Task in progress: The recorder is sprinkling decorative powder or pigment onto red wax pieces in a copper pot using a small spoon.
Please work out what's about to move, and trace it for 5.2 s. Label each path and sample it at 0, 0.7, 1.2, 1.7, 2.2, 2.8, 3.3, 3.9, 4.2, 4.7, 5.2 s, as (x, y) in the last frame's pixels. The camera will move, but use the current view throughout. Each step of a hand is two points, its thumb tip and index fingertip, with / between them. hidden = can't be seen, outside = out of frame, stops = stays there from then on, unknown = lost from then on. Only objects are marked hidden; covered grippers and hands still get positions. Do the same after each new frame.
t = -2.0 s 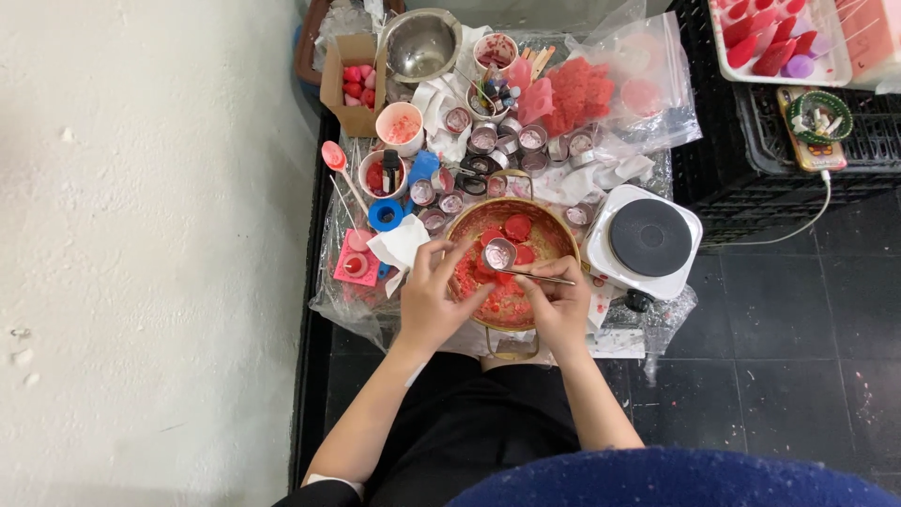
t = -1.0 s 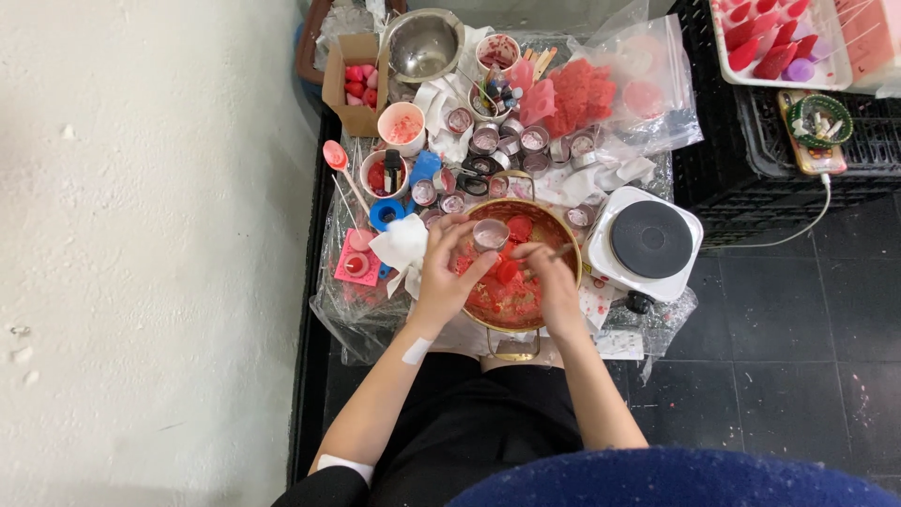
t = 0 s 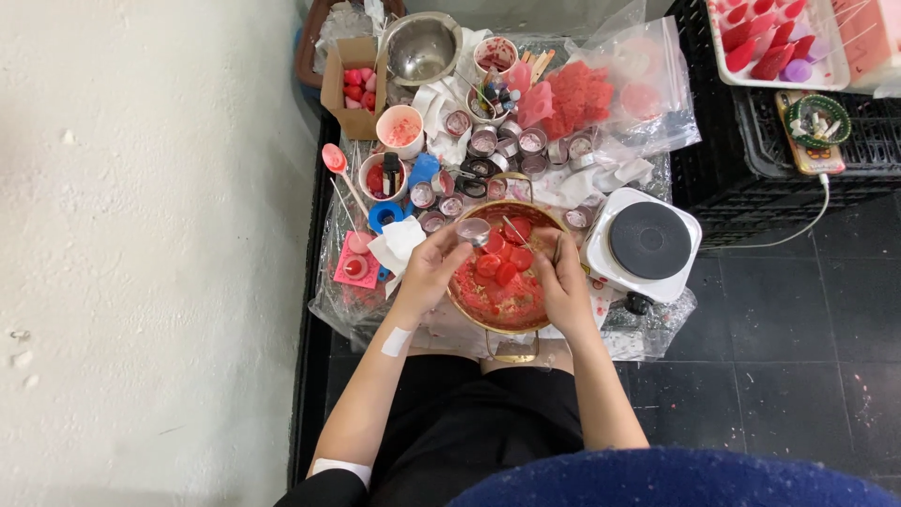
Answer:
small aluminum tealight cup: (473, 231) (486, 238) stops
thin metal scraping tool: (531, 242) (527, 261) (521, 267) (520, 259) (520, 266) stops
left hand: (471, 250)/(475, 222) (470, 246)/(495, 244) (480, 252)/(500, 240) (476, 250)/(494, 236) (475, 251)/(498, 245) (474, 253)/(497, 253) (476, 254)/(495, 242) (485, 258)/(495, 239) (486, 255)/(488, 230) (481, 258)/(493, 238) (481, 258)/(492, 238)
right hand: (541, 252)/(542, 243) (522, 264)/(522, 255) (516, 269)/(515, 262) (521, 265)/(520, 258) (516, 270)/(513, 263) (523, 266)/(518, 262) (514, 272)/(510, 267) (521, 269)/(516, 265) (515, 273)/(511, 267) (520, 271)/(515, 265) (521, 268)/(517, 262)

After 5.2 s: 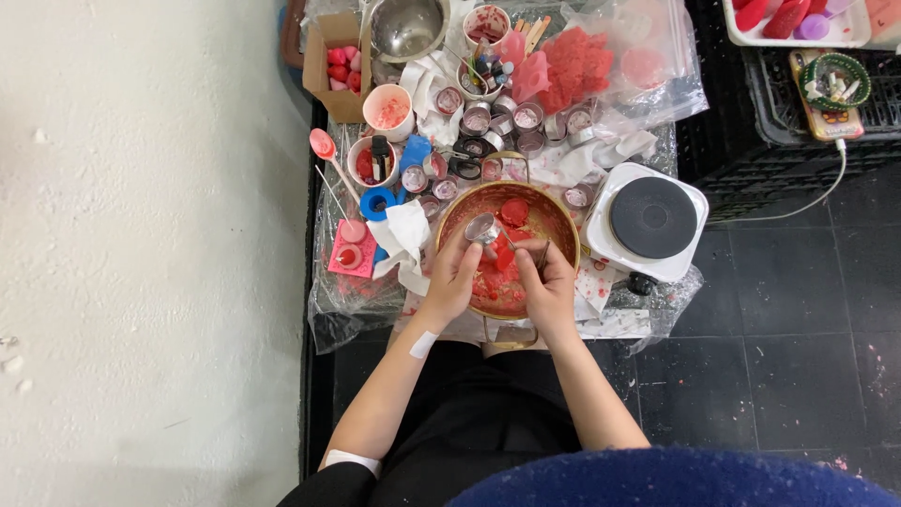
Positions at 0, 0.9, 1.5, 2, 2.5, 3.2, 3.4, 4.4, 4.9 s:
small aluminum tealight cup: (483, 230) (483, 226) (484, 229) (489, 233) (490, 235) (503, 255) (503, 264) (502, 272) (503, 274)
thin metal scraping tool: (518, 252) (519, 259) (587, 280) (608, 290) (601, 283) (554, 276) stops
left hand: (479, 245)/(491, 224) (484, 245)/(483, 222) (486, 249)/(472, 215) (489, 252)/(473, 218) (493, 255)/(475, 224) (499, 268)/(491, 236) (506, 287)/(497, 254) (502, 294)/(507, 254) (501, 295)/(505, 254)
right hand: (521, 254)/(517, 248) (518, 262)/(515, 257) (590, 287)/(591, 276) (605, 296)/(608, 281) (600, 289)/(603, 274) (546, 280)/(552, 266) (535, 286)/(539, 271) (548, 286)/(541, 269) (548, 285)/(542, 269)

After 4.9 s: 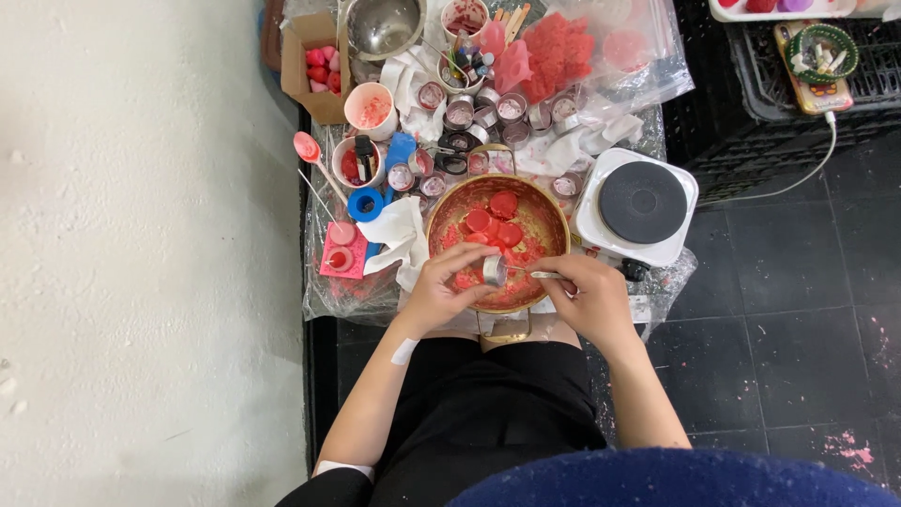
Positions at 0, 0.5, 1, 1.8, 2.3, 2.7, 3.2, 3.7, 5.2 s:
small aluminum tealight cup: (494, 270) (492, 265) (482, 246) (481, 243) (461, 238) (474, 239) stops
thin metal scraping tool: (542, 273) (541, 272) (569, 273) (578, 271) (591, 273) (532, 271) (528, 264) stops
left hand: (492, 292)/(495, 250) (492, 284)/(499, 249) (488, 268)/(480, 230) (481, 256)/(478, 227) (447, 238)/(464, 222) (448, 235)/(487, 228) (458, 241)/(488, 228) (465, 247)/(482, 222) (456, 243)/(492, 231)
right hand: (540, 279)/(533, 264) (541, 276)/(530, 263) (566, 278)/(572, 270) (575, 275)/(581, 264) (592, 282)/(597, 273) (532, 278)/(530, 266) (521, 269)/(520, 258) stops

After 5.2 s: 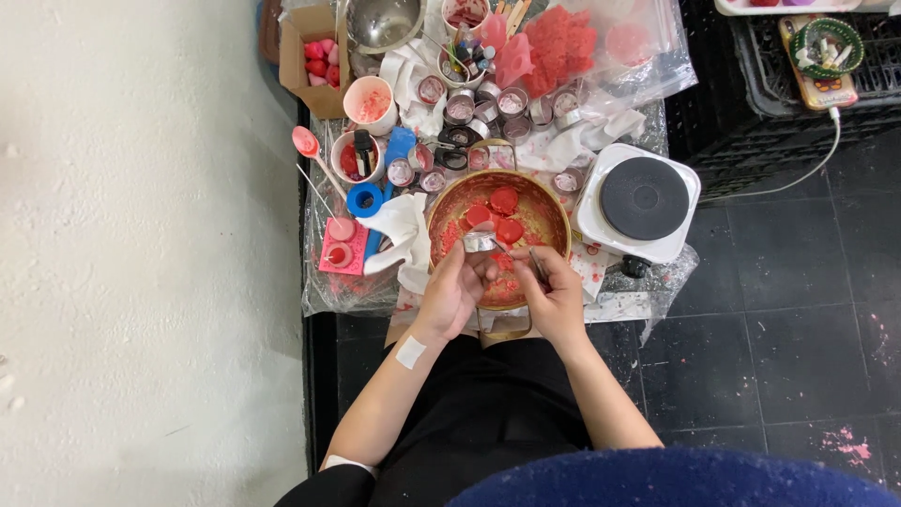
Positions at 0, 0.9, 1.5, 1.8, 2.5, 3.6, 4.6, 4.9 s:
left hand: (456, 240)/(492, 229) (455, 239)/(491, 230) (459, 242)/(486, 227) (480, 253)/(479, 223) (482, 253)/(475, 221) (450, 244)/(483, 233) (469, 254)/(486, 251) (476, 260)/(489, 259)

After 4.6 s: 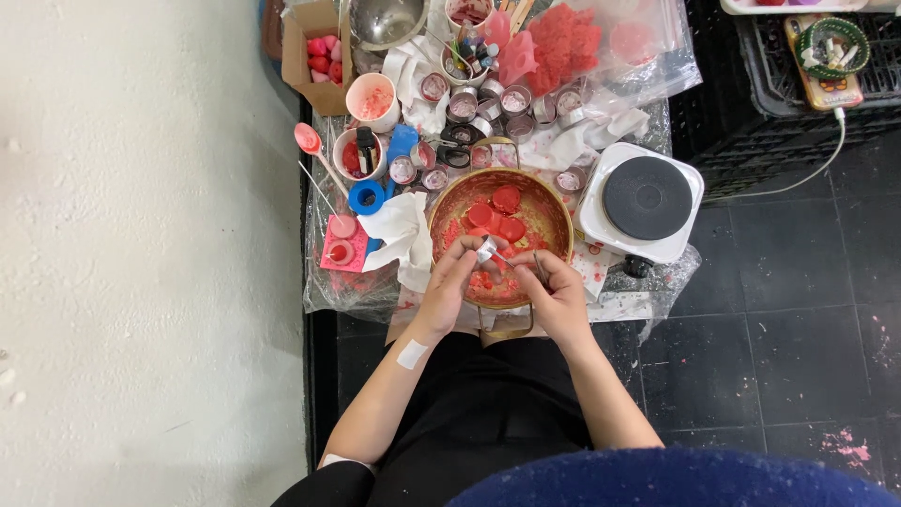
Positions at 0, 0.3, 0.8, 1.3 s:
left hand: (471, 253)/(488, 249) (478, 259)/(491, 258) (485, 265)/(496, 258) (486, 265)/(493, 255)

